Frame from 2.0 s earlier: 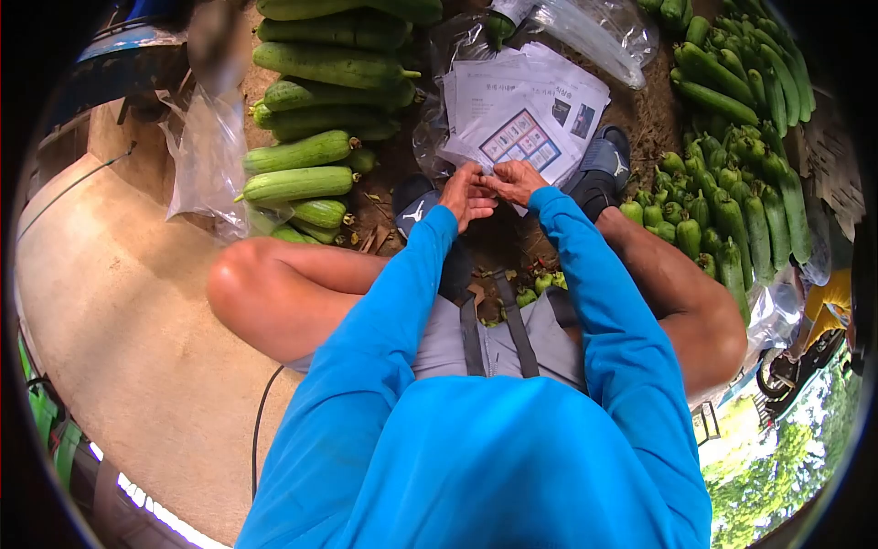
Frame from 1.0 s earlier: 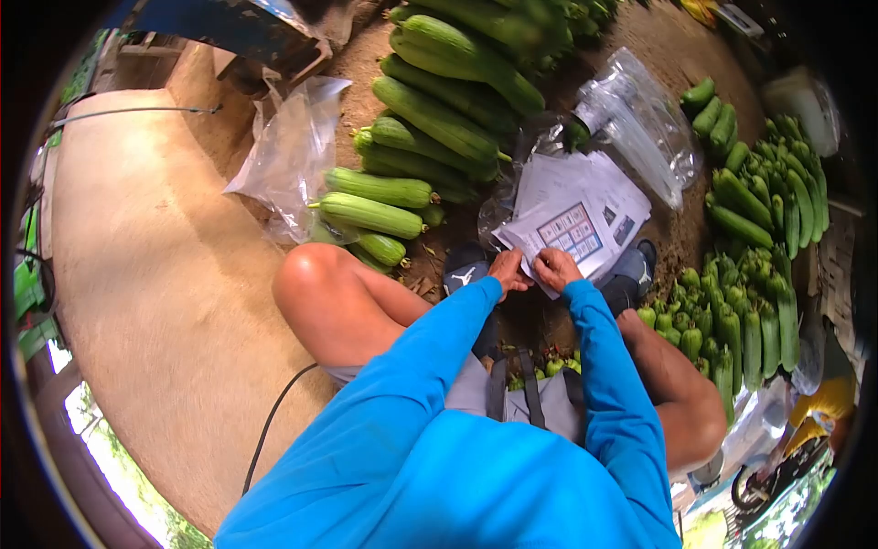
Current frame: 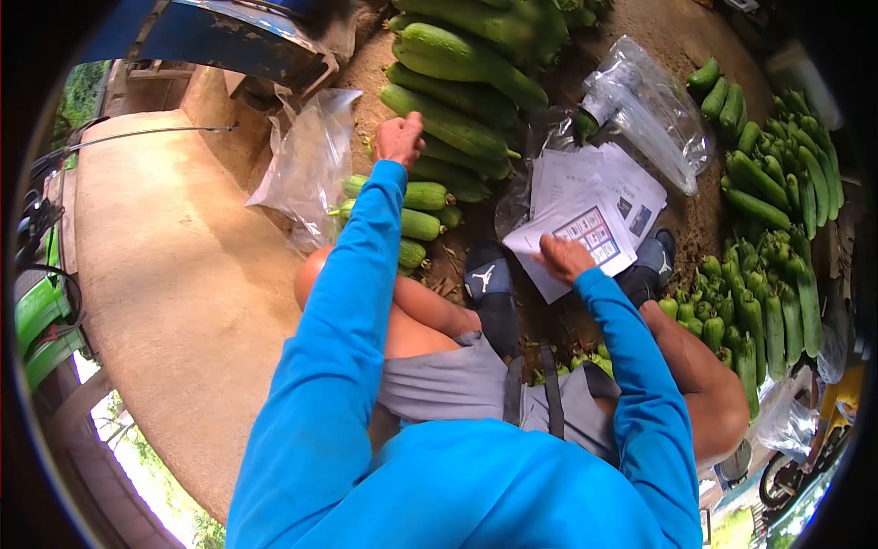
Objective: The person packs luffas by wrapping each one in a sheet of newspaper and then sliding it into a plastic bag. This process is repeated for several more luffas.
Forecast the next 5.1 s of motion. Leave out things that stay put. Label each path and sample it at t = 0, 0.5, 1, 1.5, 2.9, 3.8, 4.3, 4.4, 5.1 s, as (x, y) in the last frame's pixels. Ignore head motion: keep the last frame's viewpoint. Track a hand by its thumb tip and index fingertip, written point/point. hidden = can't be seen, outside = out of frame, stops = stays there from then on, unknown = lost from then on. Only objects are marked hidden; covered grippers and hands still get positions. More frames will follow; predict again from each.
large green luffa: (446, 124) (446, 124) (441, 117) (404, 41) outside hidden hidden hidden hidden
green luffa: (444, 154) (444, 154) (444, 154) hidden hidden (452, 147) (469, 166) (504, 176) (569, 243)
newspaper sheet with grid picture: (582, 240) (591, 235) (596, 235) (595, 235) (600, 233) (595, 228) (600, 213) (597, 216) (604, 228)
left hand: (422, 109)/(423, 133) (465, 111)/(465, 137) (452, 109)/(469, 123) (436, 66)/(425, 48) outside (438, 150)/(425, 120) (458, 181)/(449, 146) (495, 193)/(486, 159) (564, 244)/(574, 219)
right hand: (536, 252)/(552, 244) (562, 267)/(562, 255) (560, 266)/(564, 258) (556, 268)/(564, 257) (559, 260)/(562, 256) (557, 245)/(563, 239) (577, 268)/(576, 250) (569, 265)/(567, 249) (570, 279)/(576, 271)

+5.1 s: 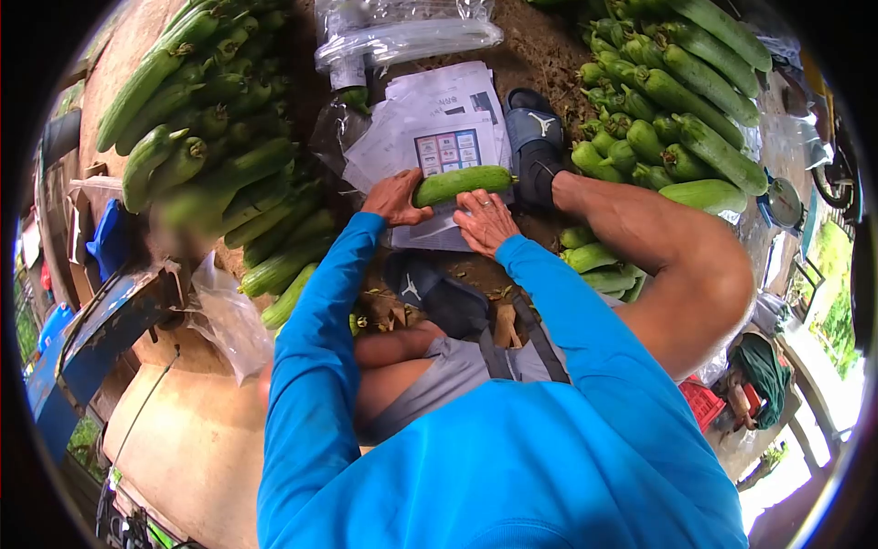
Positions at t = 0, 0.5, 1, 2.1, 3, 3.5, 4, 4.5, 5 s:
green luffa: (453, 185) (438, 196) (428, 168) (404, 114) (388, 85) (445, 14) (473, 10) (469, 29) (484, 45)
newspaper sheet with grid picture: (450, 158) (443, 163) (435, 153) (414, 112) (389, 76) outside (472, 8) (468, 22) (484, 38)
clear plastic bag: (405, 30) (405, 30) (405, 30) (405, 30) (397, 12) (405, 3) (409, 13) (413, 40) (413, 40)
left hand: (428, 210)/(419, 179) (417, 210)/(416, 176) (439, 197)/(437, 155) (416, 155)/(413, 102) (401, 109)/(377, 104) (454, 37)/(438, 43) (488, 35)/(481, 37) (486, 108)/(475, 92) (251, 317)/(234, 304)
right hand: (466, 227)/(463, 217) (464, 207)/(463, 196) (454, 150)/(459, 134) (447, 129)/(446, 98) (429, 35)/(429, 18) (438, 24)/(435, 3) (493, 24)/(494, 30) (472, 49)/(476, 31) (444, 122)/(428, 103)

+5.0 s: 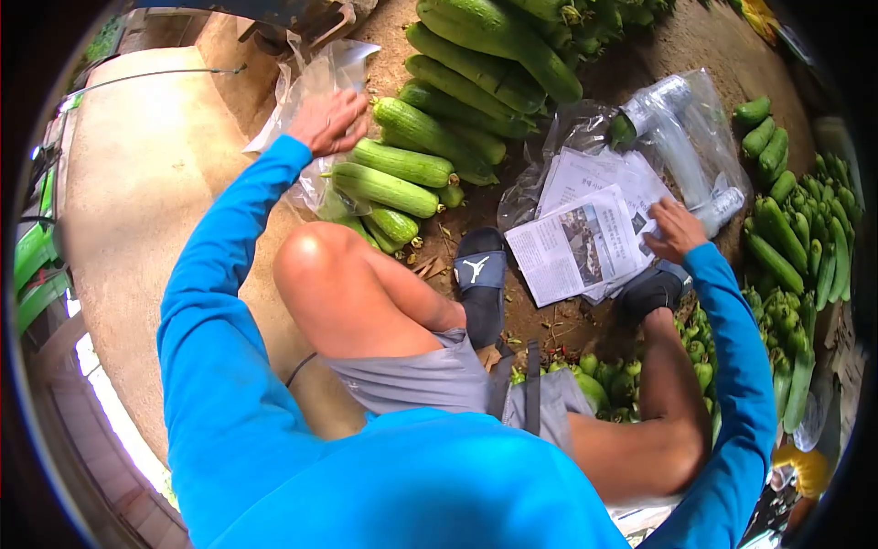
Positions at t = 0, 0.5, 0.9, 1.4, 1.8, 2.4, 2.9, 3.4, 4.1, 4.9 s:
pale green luffa: (384, 189) (393, 192) (426, 193) (584, 246) (574, 262) (557, 261) (572, 245) (595, 247) (622, 245) (643, 201)
newspaper sheet with photo: (576, 247) (580, 242) (579, 241) (581, 242) (591, 243) (588, 251) (592, 246) (599, 250) (621, 248) (644, 201)
left hand: (363, 133)/(366, 106) (369, 203)/(380, 164) (394, 202)/(407, 161) (570, 250)/(573, 219) (559, 261)/(575, 236) (547, 259)/(573, 246) (549, 265)/(591, 254) (582, 253)/(606, 236) (590, 242)/(634, 221) (646, 207)/(648, 179)
right hand: (646, 227)/(654, 206) (518, 266)/(559, 243) (534, 280)/(555, 253) (538, 277)/(547, 276) (549, 285)/(558, 281) (558, 281)/(564, 277) (589, 258)/(596, 259) (578, 271)/(615, 251) (626, 245)/(619, 248) (701, 198)/(715, 194)

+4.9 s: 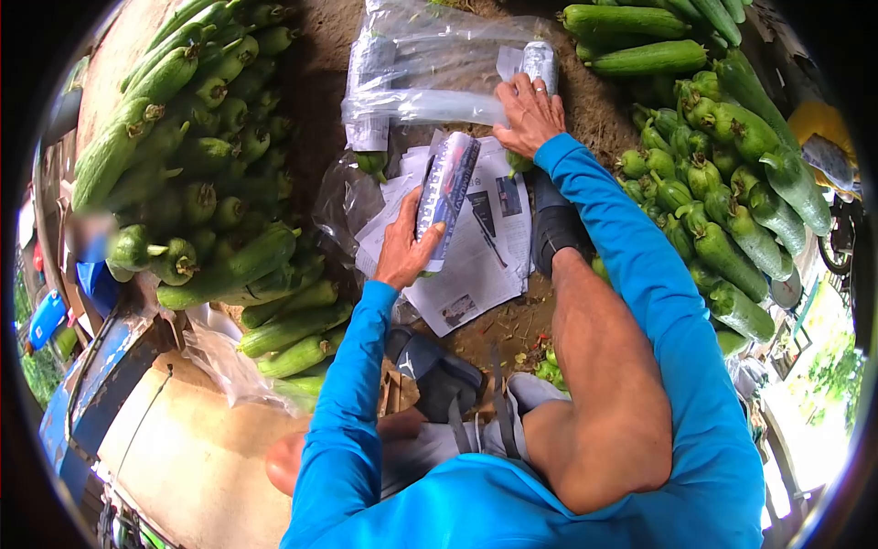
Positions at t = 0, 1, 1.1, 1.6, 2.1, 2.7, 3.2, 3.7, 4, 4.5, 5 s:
pale green luffa: (444, 200) (491, 106) (490, 113) (489, 142) stops
long green luffa: (295, 329) (295, 329) (295, 329) (295, 329) (284, 333) (266, 357) (319, 357) (369, 304) (386, 289) (384, 280) (386, 288)
newspaper sheet with photo: (444, 200) (496, 94) (495, 99) (488, 138) stops
newspaper sheet with text columns: (464, 274) (464, 274) (464, 274) (464, 274) (464, 274) (449, 223) (451, 224) (456, 238) (460, 238) (460, 239) (448, 230)
clear plastic bag: (446, 69) (425, 116) stops
left hand: (441, 221)/(423, 183) (468, 283)/(459, 264) (407, 366)/(401, 348) (250, 368)/(249, 369) (240, 342)/(250, 343) (237, 352)/(229, 335) (316, 357)/(326, 344) (383, 305)/(360, 291) (402, 295)/(376, 283) (397, 288)/(374, 275) (436, 337)/(431, 318)
right hand: (496, 116)/(504, 92) (491, 113)/(490, 86) (488, 112)/(486, 82) (455, 325)/(425, 286) (443, 314)/(417, 268) (456, 310)/(431, 278) (463, 313)/(456, 299) (459, 311)/(462, 305) (456, 316)/(461, 302) (458, 319)/(460, 305) (452, 319)/(454, 310)

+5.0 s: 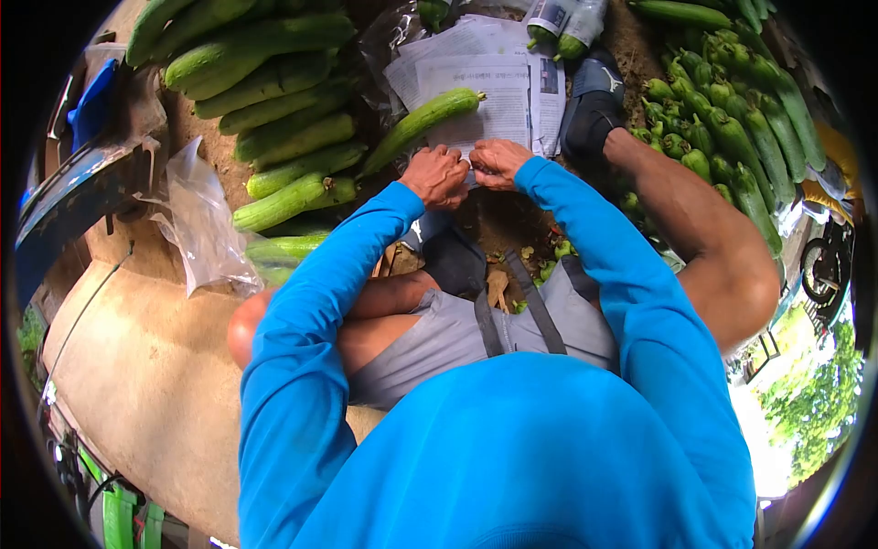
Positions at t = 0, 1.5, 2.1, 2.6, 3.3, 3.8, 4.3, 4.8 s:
long green luffa: (417, 124) (422, 118) (489, 142) (483, 149) (486, 112) (486, 91) (526, 83) (477, 45)
newspaper sheet with text columns: (475, 110) (480, 127) (485, 122) (492, 113) (506, 105) (489, 91) (534, 83) (479, 39)
left hand: (459, 186)/(458, 165) (423, 138)/(407, 113) (482, 159)/(472, 130) (476, 146)/(471, 123) (489, 139)/(493, 101) (479, 121)/(494, 86) (492, 106)/(492, 42) (478, 61)/(459, 38)
right hand: (479, 172)/(482, 164) (500, 185)/(491, 160) (504, 189)/(497, 173) (500, 166)/(500, 154) (521, 114)/(523, 98) (502, 108)/(510, 61) (516, 50)/(506, 81) (515, 4)/(518, 7)

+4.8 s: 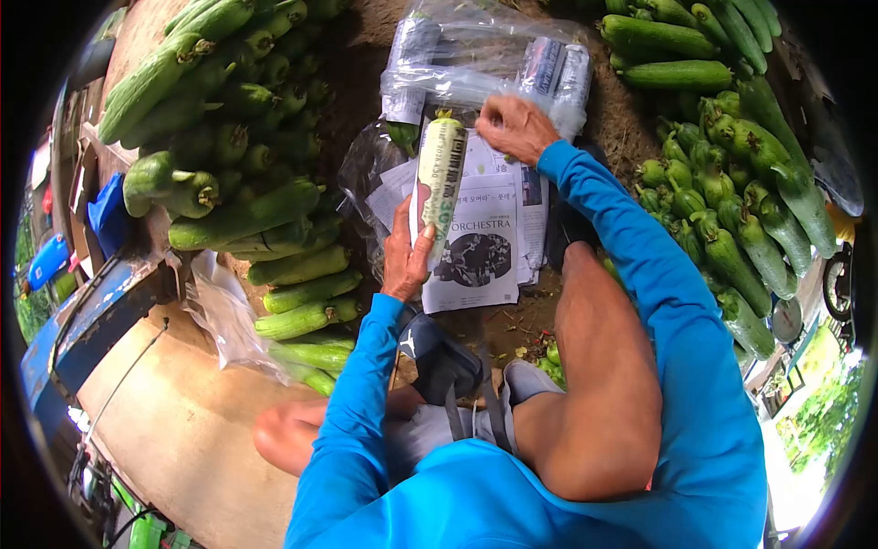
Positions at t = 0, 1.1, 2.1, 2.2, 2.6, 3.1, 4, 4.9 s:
long green luffa: (438, 192) (498, 75) (492, 111) stops
pale green luffa: (298, 320) (298, 320) (302, 315) (300, 313) (295, 320) (381, 266) (401, 257) (409, 244)
newspaper sheet with text columns: (438, 189) (495, 57) (493, 104) stops
clear plastic bag: (487, 66) (465, 82) stops
left hand: (435, 223)/(418, 190) (491, 140)/(476, 130) (296, 336)/(270, 310) (292, 337)/(268, 312) (288, 352)/(268, 333) (370, 304)/(343, 282) (436, 305)/(439, 284) (417, 272)/(393, 253)
right hand: (477, 126)/(484, 124) (494, 99)/(484, 68) (455, 320)/(453, 280) (457, 312)/(453, 275) (468, 302)/(455, 276) (462, 303)/(464, 294) (458, 301)/(461, 286) (467, 292)/(469, 282)

